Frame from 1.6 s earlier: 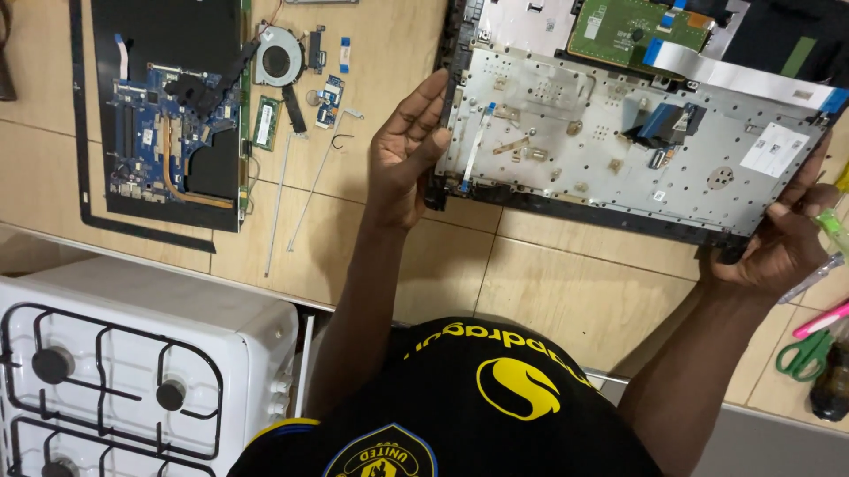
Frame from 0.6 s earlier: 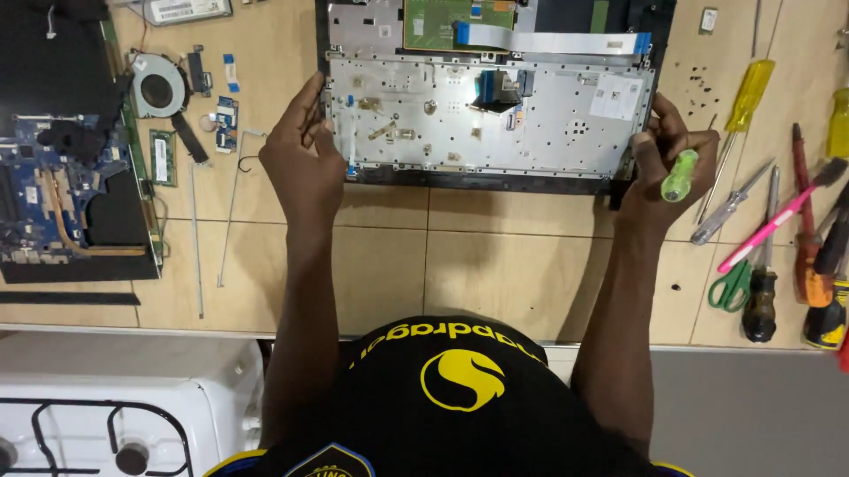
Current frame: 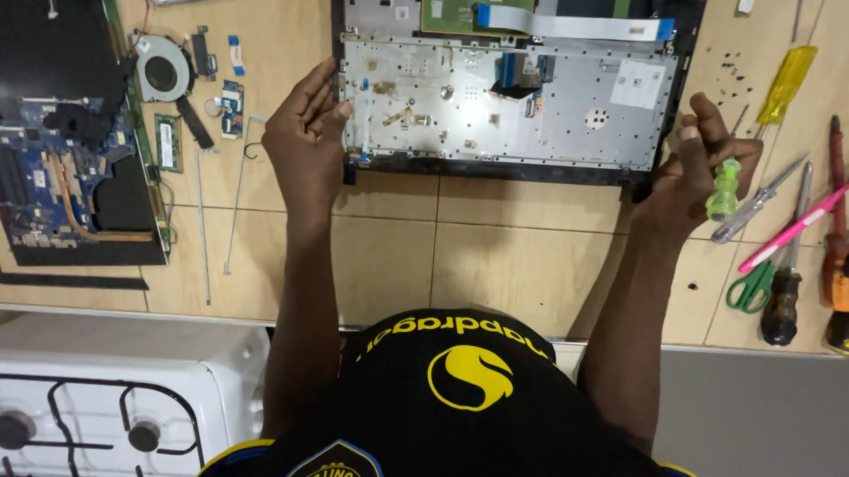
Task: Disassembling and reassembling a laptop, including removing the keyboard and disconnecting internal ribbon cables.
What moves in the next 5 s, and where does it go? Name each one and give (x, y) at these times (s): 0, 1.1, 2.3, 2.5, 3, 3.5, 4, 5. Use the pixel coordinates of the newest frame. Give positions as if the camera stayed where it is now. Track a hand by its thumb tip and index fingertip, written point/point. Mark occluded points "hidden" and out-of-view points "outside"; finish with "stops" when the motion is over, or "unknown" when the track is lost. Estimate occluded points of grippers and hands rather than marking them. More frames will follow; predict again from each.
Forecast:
black laptop top case with keyboard: (511, 60) (504, 83) stops
small green-handled screwdriver: (726, 180) (512, 215) (493, 221) (499, 219) (477, 228) (482, 229) (490, 228) (606, 243)
left hand: (347, 110)/(328, 64) (446, 191)/(460, 173) (462, 159)/(464, 134) (466, 162)/(464, 131) (466, 165)/(465, 144) (471, 164)/(467, 157) (472, 156)/(471, 153) (558, 179)/(574, 166)
right hand: (685, 132)/(711, 160) (479, 176)/(478, 172) (474, 178)/(476, 181) (475, 175)/(479, 179) (465, 190)/(464, 185) (469, 198)/(468, 186) (475, 190)/(474, 178) (607, 203)/(609, 188)

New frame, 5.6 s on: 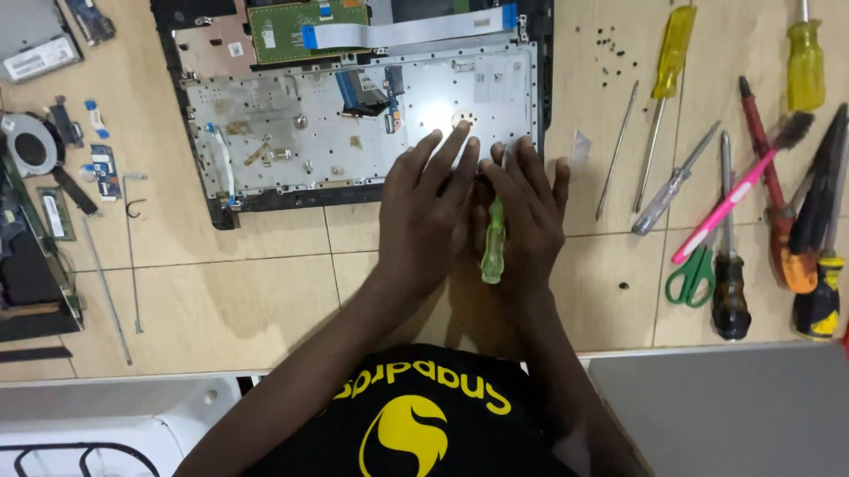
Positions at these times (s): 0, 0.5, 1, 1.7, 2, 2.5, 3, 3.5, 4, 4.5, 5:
small green-handled screwdriver: (496, 225) (517, 204) (540, 208) (528, 179) (495, 172) (482, 160) (494, 155) (447, 137) (421, 119) (421, 122) (422, 155)
left hand: (477, 182)/(479, 143) (483, 188)/(486, 143) (462, 217)/(463, 189) (453, 195)/(449, 195) (462, 210)/(462, 204) (422, 123)/(427, 98) (368, 117)/(344, 72) (318, 126)/(343, 109) (324, 141)/(344, 142) (339, 158)/(347, 101) (361, 148)/(348, 106)
right hand: (475, 196)/(487, 164) (498, 159)/(509, 131) (531, 159)/(538, 136) (499, 131)/(500, 114) (461, 134)/(466, 126) (445, 124)/(447, 114) (455, 116)/(456, 111) (399, 105)/(399, 92) (369, 98)/(369, 103) (374, 99)/(376, 103) (365, 119)/(375, 113)

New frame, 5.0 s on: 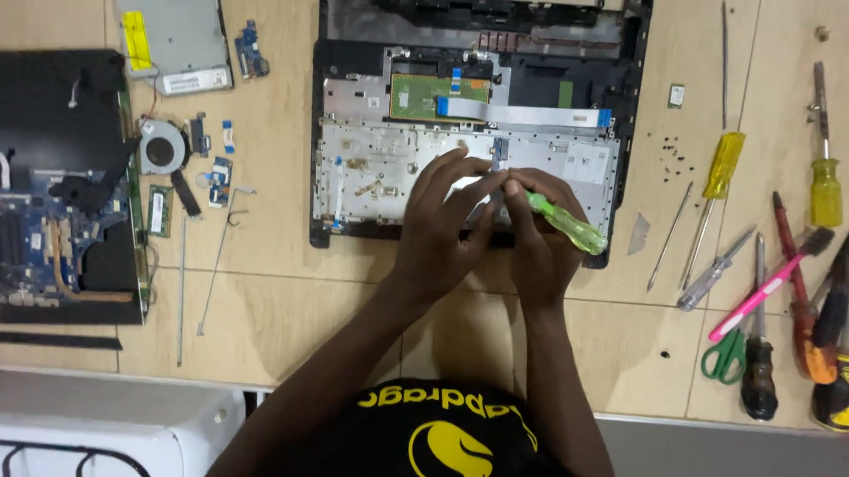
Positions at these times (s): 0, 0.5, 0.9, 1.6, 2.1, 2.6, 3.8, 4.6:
small green-handled screwdriver: (554, 216) (516, 230) (489, 228) (360, 190) (362, 192) (359, 193) (367, 193) (554, 249)
left hand: (493, 201)/(504, 169) (461, 204)/(464, 184) (433, 206)/(434, 190) (313, 165)/(303, 145) (315, 166)/(310, 152) (317, 161)/(313, 149) (319, 174)/(315, 157) (466, 205)/(463, 177)
right hand: (511, 180)/(518, 177) (464, 205)/(475, 192) (436, 211)/(447, 200) (329, 175)/(324, 165) (329, 177)/(323, 166) (328, 187)/(326, 170) (338, 183)/(333, 164) (535, 215)/(524, 200)

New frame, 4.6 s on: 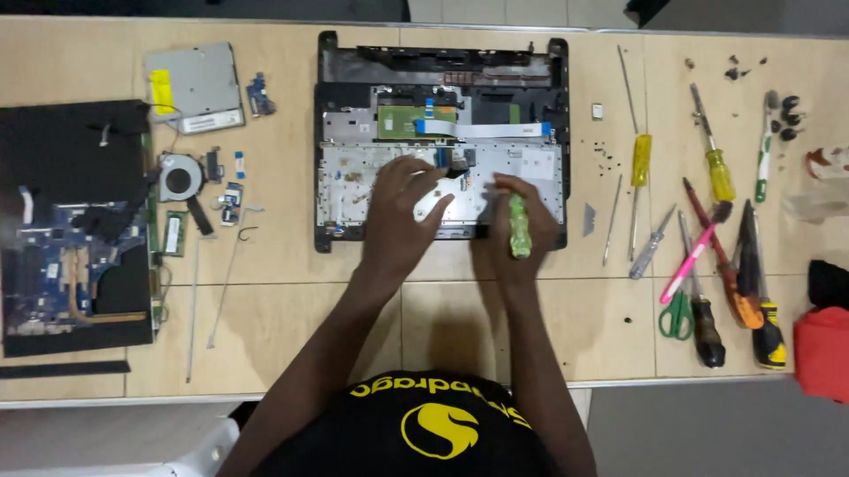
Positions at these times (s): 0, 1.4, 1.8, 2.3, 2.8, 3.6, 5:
black laptop top case with keyboard: (442, 162) (439, 165) (441, 165) (440, 169) (439, 171) (482, 154) (458, 150)
small green-handled screwdriver: (517, 219) (593, 246) (587, 247) (594, 244) (611, 235) (699, 103) (590, 83)
left hand: (445, 193)/(441, 169) (550, 189)/(545, 154) (362, 166)/(343, 135) (334, 183)/(310, 177) (303, 178)/(312, 142) (332, 125)/(318, 169) (341, 127)/(313, 122)
right hand: (499, 194)/(490, 182) (554, 222)/(584, 211) (557, 224)/(576, 208) (557, 230)/(579, 206) (573, 227)/(581, 209) (648, 86)/(668, 77) (580, 92)/(587, 79)

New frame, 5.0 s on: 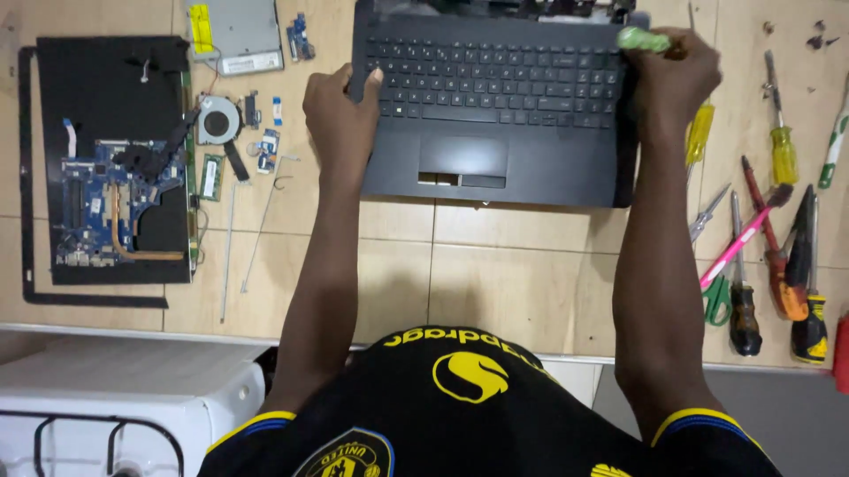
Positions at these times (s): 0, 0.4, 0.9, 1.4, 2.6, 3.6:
small green-handled screwdriver: (646, 41) (621, 50) (529, 168) (501, 210) (522, 213) (518, 208)
left hand: (378, 75)/(348, 69) (379, 87)/(346, 74) (455, 199)/(446, 194) (455, 176)/(457, 185) (473, 160)/(468, 176) (482, 171)/(467, 194)
right hand: (633, 52)/(644, 37) (627, 60)/(629, 45) (505, 154)/(507, 141) (486, 178)/(481, 183) (499, 179)/(506, 189) (495, 177)/(504, 184)

